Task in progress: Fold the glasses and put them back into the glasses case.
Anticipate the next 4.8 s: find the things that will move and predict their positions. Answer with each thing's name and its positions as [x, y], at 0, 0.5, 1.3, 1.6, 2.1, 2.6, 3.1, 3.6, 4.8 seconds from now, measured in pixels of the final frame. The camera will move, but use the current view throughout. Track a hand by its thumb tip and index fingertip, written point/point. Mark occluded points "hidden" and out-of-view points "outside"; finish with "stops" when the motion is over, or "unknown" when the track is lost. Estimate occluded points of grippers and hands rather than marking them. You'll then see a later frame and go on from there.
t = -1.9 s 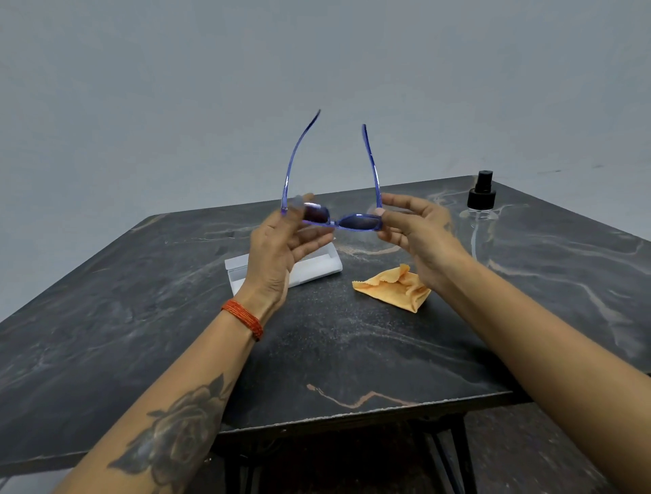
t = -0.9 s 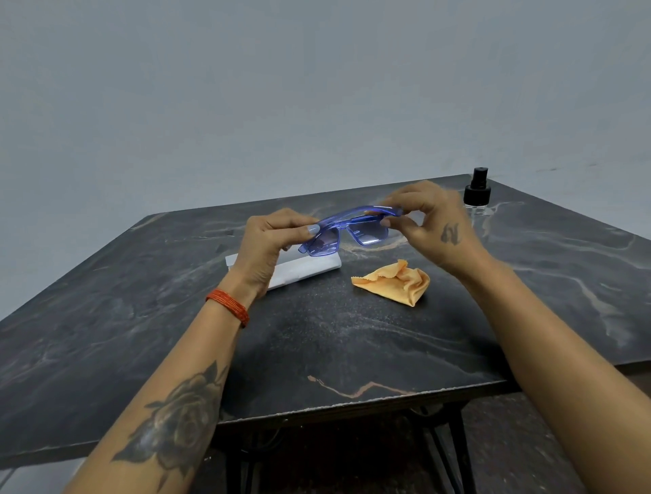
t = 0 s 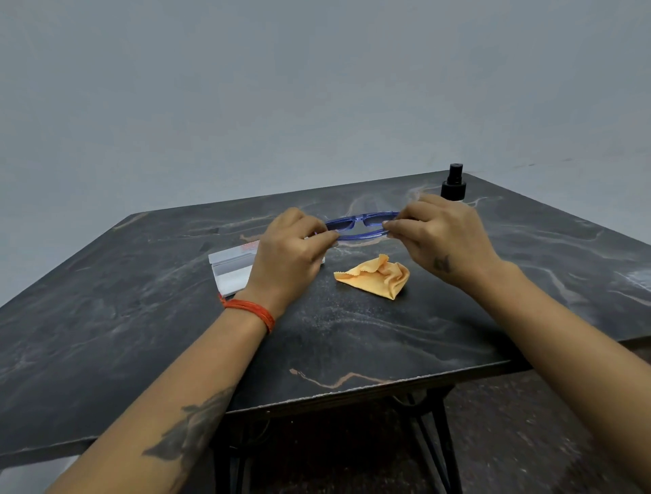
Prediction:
blue sunglasses: [359, 224] [371, 245] [369, 251] stops
yellow cleaning cloth: [375, 277] [375, 277] [375, 277] [382, 283] [368, 265] [369, 258] [355, 266] [348, 297] [356, 301]
left hand: [325, 236]/[331, 231] [321, 268]/[329, 270] [343, 258]/[347, 260] [374, 266]/[374, 251] [357, 246]/[355, 253] [350, 243]/[353, 245] [323, 251]/[323, 249] [299, 292]/[308, 291] [319, 319]/[301, 322]
right hand: [398, 230]/[393, 228] [402, 257]/[408, 255] [403, 240]/[393, 237] [367, 262]/[392, 258] [394, 248]/[389, 236] [391, 232]/[382, 247] [395, 267]/[384, 257] [393, 282]/[378, 279] [397, 291]/[418, 299]

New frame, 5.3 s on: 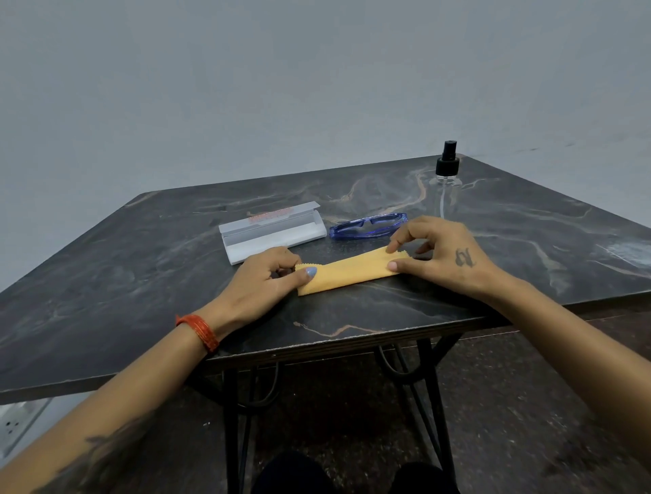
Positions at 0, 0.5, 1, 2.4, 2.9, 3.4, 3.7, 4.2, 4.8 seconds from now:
yellow cleaning cloth: [351, 270] [349, 273] [349, 262] [292, 239] [275, 226] [269, 229] [271, 238] [261, 248] [257, 252]
translucent plastic glasses case: [273, 232] [273, 232] [273, 232] [273, 232] [273, 232] [273, 232] [263, 228] [250, 236] [256, 232]
left hand: [313, 272]/[295, 287] [317, 286]/[318, 289] [312, 264]/[307, 270] [250, 248]/[249, 241] [239, 237]/[236, 231] [233, 235]/[227, 230] [233, 235]/[227, 232] [231, 226]/[224, 222] [234, 214]/[227, 224]
right hand: [389, 265]/[388, 252] [386, 271]/[387, 269] [382, 241]/[383, 249] [328, 224]/[328, 219] [303, 214]/[308, 213] [297, 214]/[310, 208] [303, 212]/[312, 206] [295, 224]/[296, 220] [269, 242]/[280, 244]

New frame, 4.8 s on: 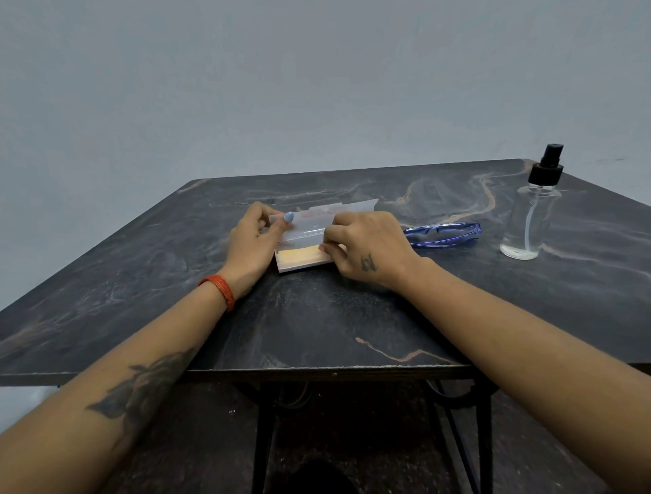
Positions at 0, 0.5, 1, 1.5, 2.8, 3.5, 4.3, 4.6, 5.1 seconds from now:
blue sunglasses: [440, 235] [440, 235] [433, 236] [433, 227] [335, 196] [326, 223] [325, 234] stops
yellow cleaning cloth: [313, 255] [313, 252] [330, 250] stops
left hand: [291, 212]/[284, 221] [287, 201]/[281, 210] stops
right hand: [327, 245]/[338, 249] [323, 241]/[325, 241] [401, 226]/[408, 227] [395, 228]/[406, 227] [354, 200]/[365, 181] [364, 210]/[367, 206] [380, 225]/[352, 217] [360, 221]/[349, 212] [360, 225]/[354, 220]

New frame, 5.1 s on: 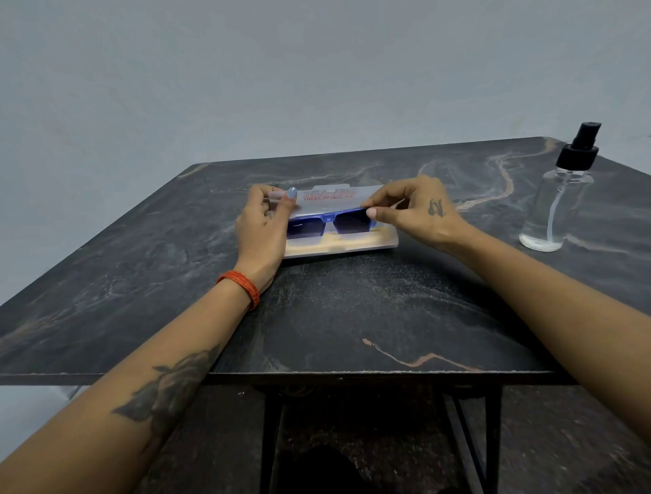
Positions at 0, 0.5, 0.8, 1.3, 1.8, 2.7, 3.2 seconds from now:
translucent plastic glasses case: [337, 223] [335, 223] [336, 230] [336, 239] [337, 237] [400, 232] [402, 229]
left hand: [289, 187]/[284, 195] [291, 189]/[284, 195] [295, 202]/[297, 205] [313, 225]/[305, 220] [322, 235]/[316, 223] [390, 246]/[387, 215] [395, 238]/[390, 210]
right hand: [368, 212]/[361, 206] [368, 214]/[358, 211] [357, 207]/[357, 172] [354, 213]/[354, 211] [352, 226]/[354, 215] [419, 252]/[416, 212] [417, 252]/[416, 203]

